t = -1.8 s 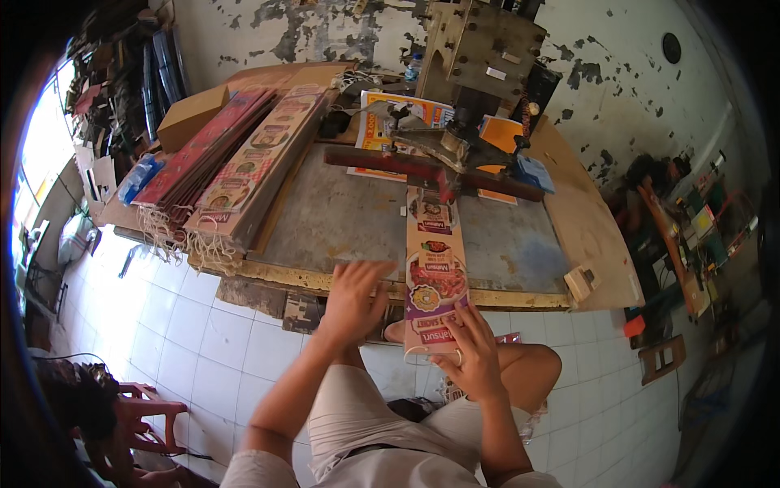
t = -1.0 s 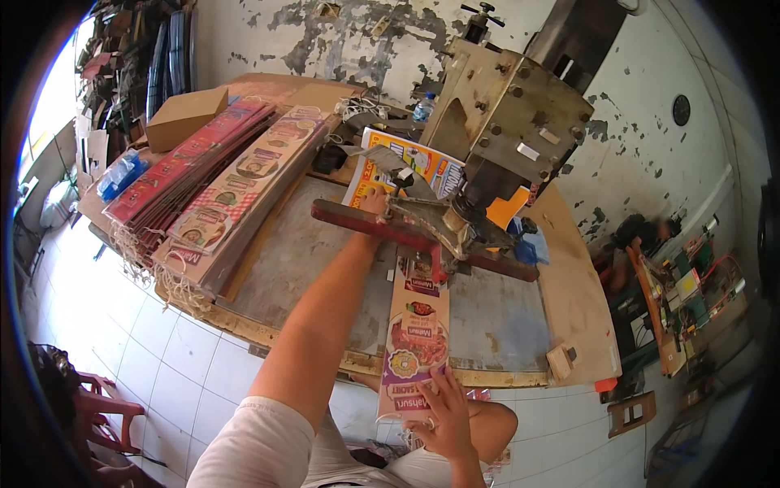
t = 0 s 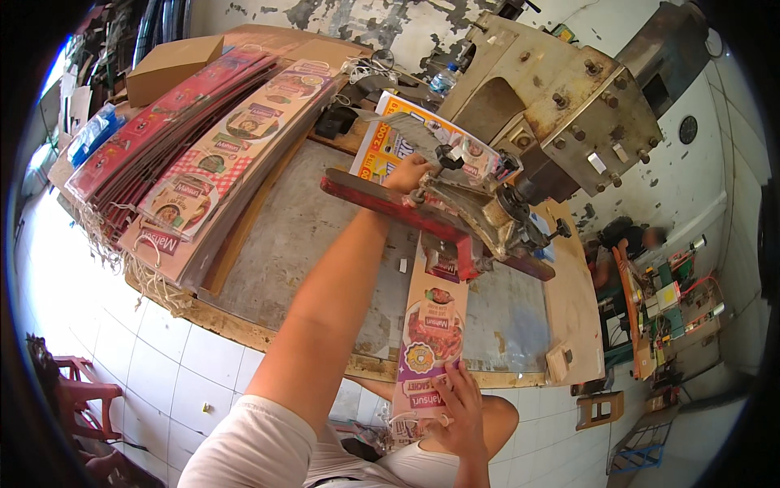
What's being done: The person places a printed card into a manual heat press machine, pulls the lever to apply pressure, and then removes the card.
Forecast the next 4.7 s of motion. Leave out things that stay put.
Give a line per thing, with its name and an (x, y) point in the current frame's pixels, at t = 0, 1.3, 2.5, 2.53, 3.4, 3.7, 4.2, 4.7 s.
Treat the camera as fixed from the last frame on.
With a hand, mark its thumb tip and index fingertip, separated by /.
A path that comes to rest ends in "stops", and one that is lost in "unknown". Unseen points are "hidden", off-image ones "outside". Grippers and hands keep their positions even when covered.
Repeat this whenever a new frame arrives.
long printed Mahsuri card with string loop: (438, 298) (440, 281) (469, 317) (467, 318) (463, 335) (463, 334) stops
left hand: (436, 167)/(437, 173) (444, 161)/(455, 151) (387, 243)/(376, 217) (385, 251)/(375, 222) (400, 353)/(408, 303) stops
right hand: (413, 423)/(434, 380) (424, 397)/(441, 358) (421, 374)/(442, 336) (420, 374)/(440, 336) (417, 374)/(438, 333) (414, 373)/(436, 332) (438, 342)/(455, 315) (437, 342)/(453, 313)

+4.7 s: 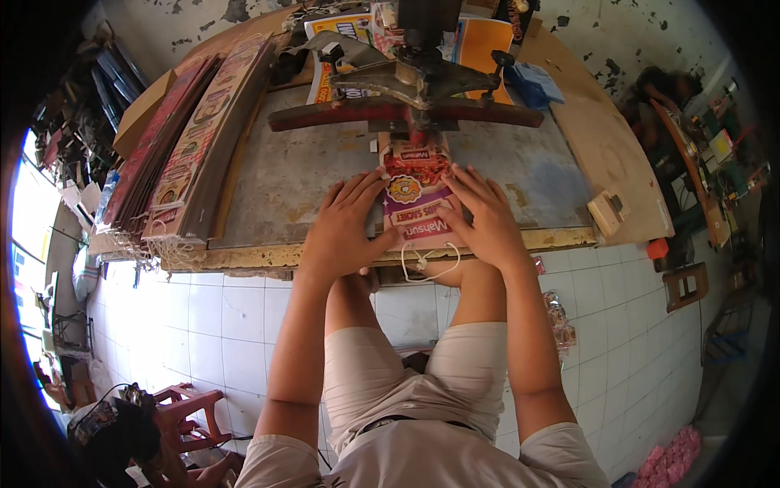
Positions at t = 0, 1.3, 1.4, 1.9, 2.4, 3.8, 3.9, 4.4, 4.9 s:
long printed Mahsuri card with string loop: (416, 177) (416, 172) (419, 173) (415, 160) stops
wooden block jig: (606, 211) (606, 211) (606, 211) (603, 206) (439, 206) stops
right hand: (440, 214)/(449, 178) (474, 204)/(480, 179) (532, 196)/(541, 177) (595, 216)/(600, 197) (439, 256)/(424, 233) (539, 209)/(545, 193) (543, 204)/(547, 192) (549, 198)/(548, 192) (540, 212)/(548, 195)

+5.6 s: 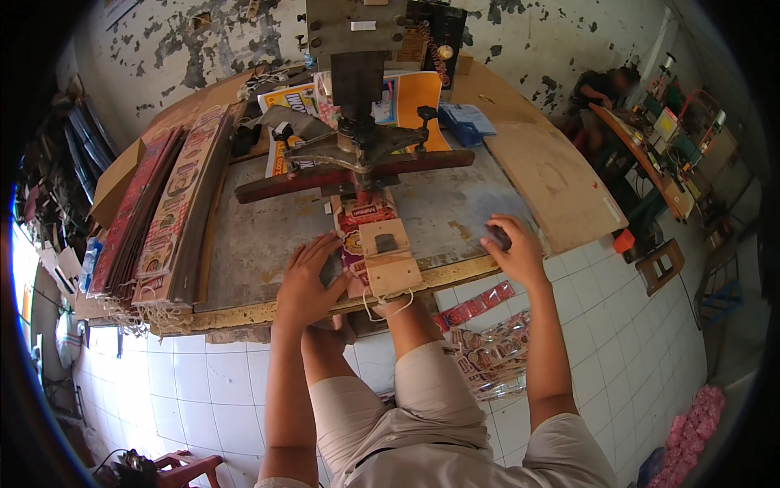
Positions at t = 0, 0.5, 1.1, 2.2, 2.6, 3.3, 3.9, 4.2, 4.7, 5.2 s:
small clear plastic piece: hidden hidden (489, 221) (486, 187) (371, 224) (377, 210) (369, 214) hidden hidden hidden
right hand: (485, 239)/(495, 230) (466, 232)/(487, 227) (480, 234)/(485, 227) (497, 179)/(491, 183) (389, 227)/(382, 221) (407, 200)/(414, 179) (421, 231)/(420, 207) (422, 241)/(419, 219) (415, 258)/(406, 241) (414, 257)/(407, 238)

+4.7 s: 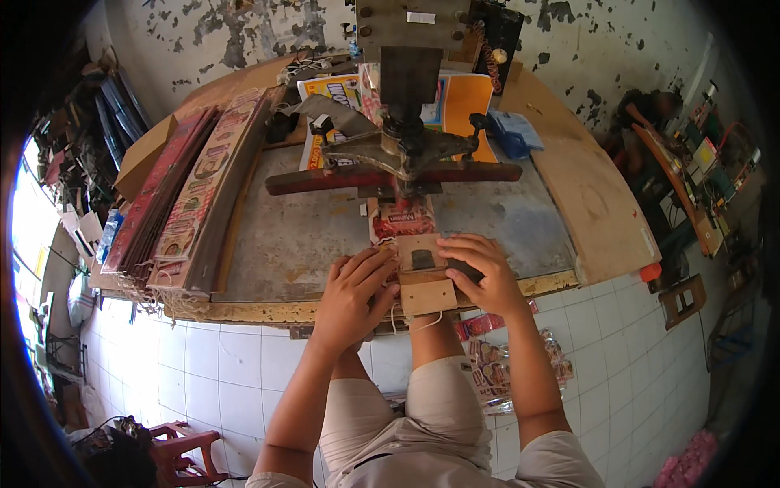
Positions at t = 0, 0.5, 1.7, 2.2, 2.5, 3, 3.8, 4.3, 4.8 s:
wooden block jig: (424, 273) (425, 273) (447, 281) (441, 303) (424, 292) (409, 236) (402, 223) stops
left hand: (392, 290)/(395, 260) (393, 289)/(398, 260) (387, 297)/(377, 258) (376, 288)/(375, 239) (376, 287)/(373, 242) (378, 288)/(372, 241) stops
right hand: (449, 273)/(442, 254) (447, 271)/(442, 252) (450, 327)/(453, 301) (451, 354)/(454, 327) (438, 337)/(435, 310) (420, 275)/(414, 252) (411, 252)/(410, 232) (420, 249)/(415, 232) (449, 226)/(448, 212)

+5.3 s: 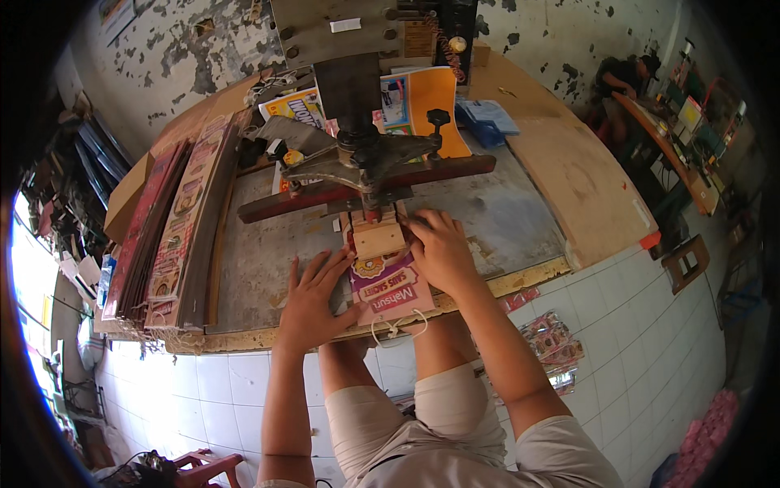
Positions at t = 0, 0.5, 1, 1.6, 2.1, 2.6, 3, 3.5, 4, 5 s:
wooden block jig: (378, 235) (378, 235) (380, 234) (381, 233) (379, 235) (375, 248) (490, 261) (558, 234) stops
left hand: (359, 309)/(348, 257) (360, 308)/(348, 258) (363, 301)/(351, 257) (370, 300)/(350, 255) (367, 299)/(352, 256) (365, 309)/(358, 265) (339, 348)/(319, 323) (343, 340)/(319, 324) stops
right hand: (418, 241)/(408, 222) (418, 240)/(407, 219) (417, 248)/(418, 227) (421, 245)/(419, 226) (418, 239)/(414, 223) (404, 268)/(406, 245) (505, 297)/(517, 283) (553, 256)/(566, 243) (489, 301)/(500, 274) (489, 301)/(500, 275)

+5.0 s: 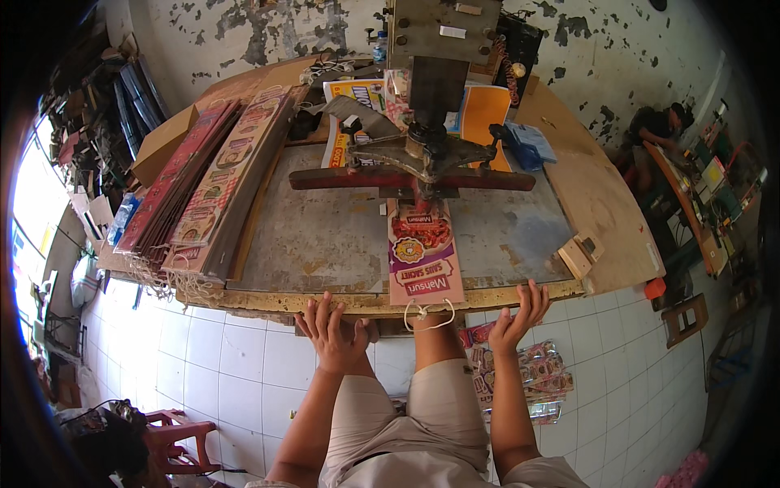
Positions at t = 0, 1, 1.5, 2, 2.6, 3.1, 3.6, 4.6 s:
long printed Mahsuri card with string loop: (422, 235) (422, 235) (422, 235) (422, 235) (422, 235) (422, 235) (416, 226) (473, 232)
left hand: (355, 321)/(338, 304) (356, 321)/(339, 304) (356, 321)/(339, 304) (357, 321)/(341, 304) (361, 323)/(347, 301) (362, 325)/(351, 297) (365, 323)/(354, 293) (357, 323)/(343, 292)
right hand: (507, 309)/(520, 287) (507, 308)/(521, 287) (507, 308)/(522, 287) (508, 308)/(522, 287) (511, 306)/(524, 285) (439, 317)/(453, 280) (429, 303)/(437, 272) (548, 327)/(540, 309)

